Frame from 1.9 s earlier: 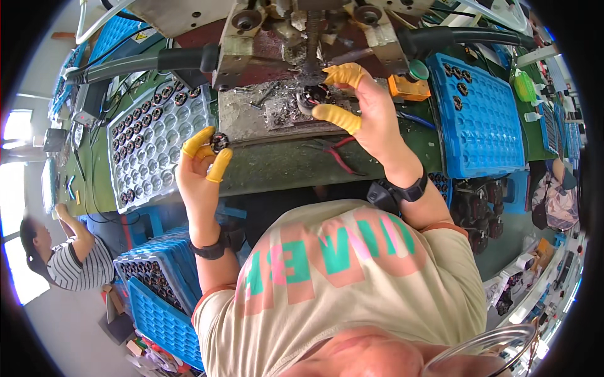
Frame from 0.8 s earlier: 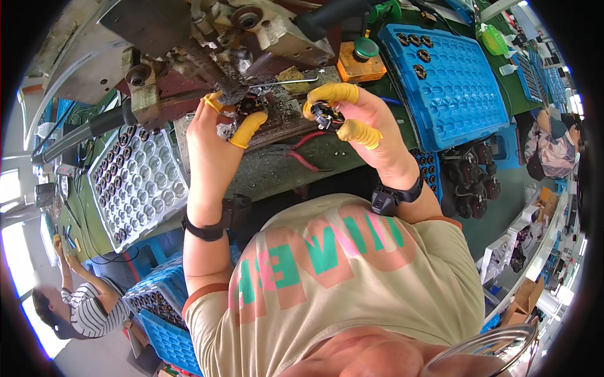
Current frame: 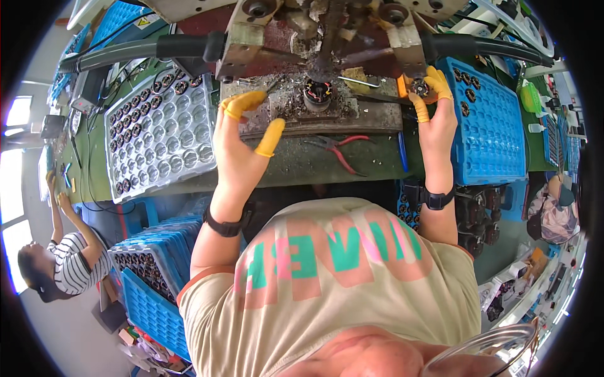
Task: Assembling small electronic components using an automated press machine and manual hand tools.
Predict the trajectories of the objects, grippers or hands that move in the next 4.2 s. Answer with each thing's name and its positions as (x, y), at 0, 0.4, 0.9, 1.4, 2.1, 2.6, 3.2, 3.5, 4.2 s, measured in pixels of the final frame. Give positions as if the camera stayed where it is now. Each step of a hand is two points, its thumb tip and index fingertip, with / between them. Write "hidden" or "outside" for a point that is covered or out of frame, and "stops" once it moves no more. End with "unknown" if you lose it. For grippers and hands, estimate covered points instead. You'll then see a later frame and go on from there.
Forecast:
round black motor component: (421, 89) (407, 122) (348, 173) (353, 187) (349, 177) (366, 187) (366, 196) (368, 199) (468, 104)
left hand: (279, 121)/(262, 94) (298, 157)/(301, 139) (333, 174)/(336, 152) (336, 189)/(338, 167) (334, 188)/(327, 165) (346, 210)/(344, 181) (349, 228)/(352, 203) (349, 229)/(355, 207) (203, 151)/(198, 131)
right hand: (413, 94)/(429, 80) (393, 137)/(410, 107) (335, 193)/(343, 153) (338, 209)/(350, 169) (339, 200)/(341, 155) (375, 203)/(348, 159) (368, 205)/(338, 171) (372, 217)/(342, 178) (469, 111)/(475, 100)

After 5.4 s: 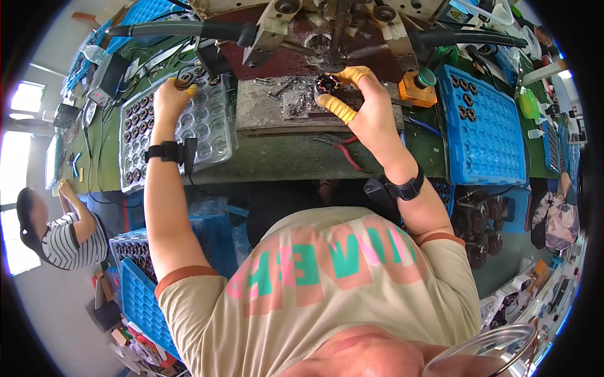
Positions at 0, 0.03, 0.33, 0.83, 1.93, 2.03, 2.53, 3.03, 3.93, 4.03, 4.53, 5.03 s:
round black motor component: (327, 85) (327, 85) (349, 89) (387, 106) (423, 88) (422, 89) (419, 91) (419, 91) (430, 252) (429, 258) (425, 248) (416, 267)
round black motor component: (181, 85) (179, 85) (171, 92) (331, 88) (330, 88) (328, 88) hidden hidden hidden hidden hidden hidden
round black motor component: hidden hidden hidden hidden hidden hidden hidden hidden (141, 113) (131, 115) (187, 126) (202, 122)
left hand: (197, 88)/(185, 86) (192, 89)/(179, 87) (181, 96)/(168, 86) (332, 103)/(318, 75) (337, 105)/(322, 73) (337, 104)/(319, 71) (231, 130)/(220, 115) (158, 128)/(152, 116) (147, 119)/(139, 118) (142, 116)/(134, 115) (203, 118)/(192, 107) (221, 115)/(209, 105)
right hand: (322, 101)/(337, 76) (322, 100)/(337, 76) (341, 108)/(348, 78) (373, 132)/(374, 90) (418, 97)/(433, 83) (417, 98)/(431, 84) (416, 100)/(430, 88) (417, 101)/(431, 87) (432, 248)/(430, 244) (431, 254)/(429, 251) (423, 243)/(420, 243) (409, 270)/(410, 268)

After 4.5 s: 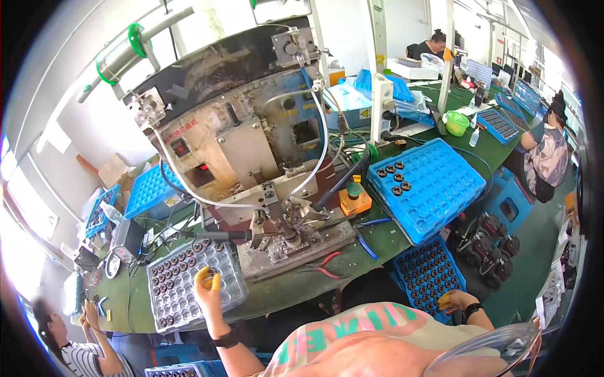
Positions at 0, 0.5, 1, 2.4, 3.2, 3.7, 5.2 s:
round black motor component: (444, 303) (453, 324) (455, 319) hidden hidden hidden hidden
round black motor component: (208, 281) (216, 275) (207, 277) (220, 284) stops
left hand: (217, 277)/(207, 269) (230, 272)/(219, 267) (211, 275)/(204, 272) (220, 26)/(228, 9) (228, 10)/(235, 4) outside (109, 102)/(75, 53)
right hand: (441, 302)/(440, 304) (448, 331)/(449, 329) (448, 322)/(456, 319) outside outside outside (381, 159)/(337, 139)

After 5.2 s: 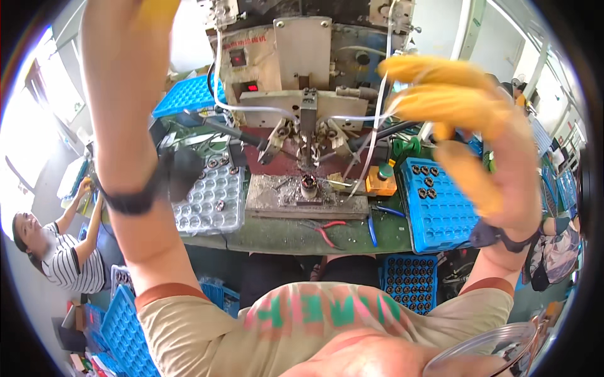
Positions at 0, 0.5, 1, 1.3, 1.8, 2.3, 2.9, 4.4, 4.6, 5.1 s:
round black motor component: (309, 182) (309, 182) (309, 182) (309, 182) (309, 182) (309, 182) (339, 191) (384, 183) (417, 219) (416, 341)
round black motor component: (220, 205) (220, 205) (220, 205) (220, 205) (220, 205) (219, 202) (304, 184) hidden hidden hidden
left hand: outside (171, 194)/(170, 178) (178, 206)/(178, 194) (178, 219)/(178, 208) (210, 206)/(205, 196) (220, 211)/(215, 199) (303, 196)/(297, 175) (172, 219)/(158, 212) (164, 224)/(154, 219) (150, 217)/(144, 217)
right hand: (439, 139)/(408, 102) (362, 196)/(337, 178) unknown

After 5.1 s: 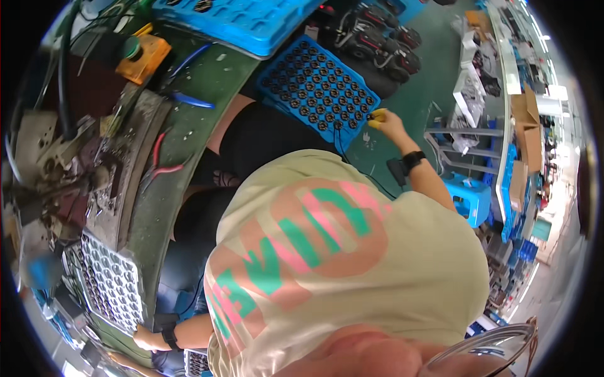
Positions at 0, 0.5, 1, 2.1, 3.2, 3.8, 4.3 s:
round black motor component: (375, 118) (348, 135) hidden hidden hidden hidden hidden
round black motor component: hidden hidden hidden (108, 172) (139, 108) (147, 64) (175, 48)
round black motor component: hidden hidden hidden (137, 337) (89, 193) (88, 196) hidden
left hand: (143, 328)/(144, 332) (141, 332)/(143, 336) (130, 338)/(129, 342) (142, 331)/(136, 338) (115, 181)/(92, 184) (114, 177)/(86, 184) (114, 277)/(103, 275)
right hand: (367, 120)/(372, 112) (344, 141)/(351, 131) (334, 135)/(327, 128) (129, 152)/(109, 150) (136, 136)/(121, 109) (139, 83)/(130, 61) (158, 70)/(155, 48)

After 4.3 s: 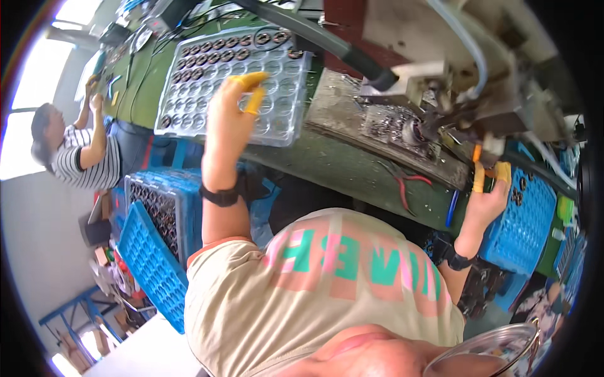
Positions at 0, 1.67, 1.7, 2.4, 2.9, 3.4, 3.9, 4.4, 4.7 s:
round black motor component: (491, 173) (510, 205) (510, 205) (510, 205) (510, 205) (510, 205) (510, 205) (510, 205) hidden
round black motor component: hidden hidden hidden hidden hidden (417, 123) (471, 176) (478, 179) (495, 166)
round black motor component: (166, 122) (152, 118) (150, 117) (197, 88) (210, 93) (272, 118) (422, 124) (427, 128) (411, 122)
left hand: (259, 95)/(259, 78) (156, 120)/(146, 121) (156, 116)/(146, 115) (191, 98)/(183, 82) (203, 106)/(193, 91) (260, 126)/(251, 101) (420, 139)/(413, 99) (422, 143)/(409, 101) (423, 144)/(414, 101)
right hand: (480, 163)/(497, 161) (512, 221)/(520, 212) (510, 223)/(515, 215) (475, 209)/(472, 210) (449, 211)/(450, 212) (412, 141)/(435, 117) (455, 181)/(478, 167) (464, 184)/(487, 173) (484, 167)/(503, 162)

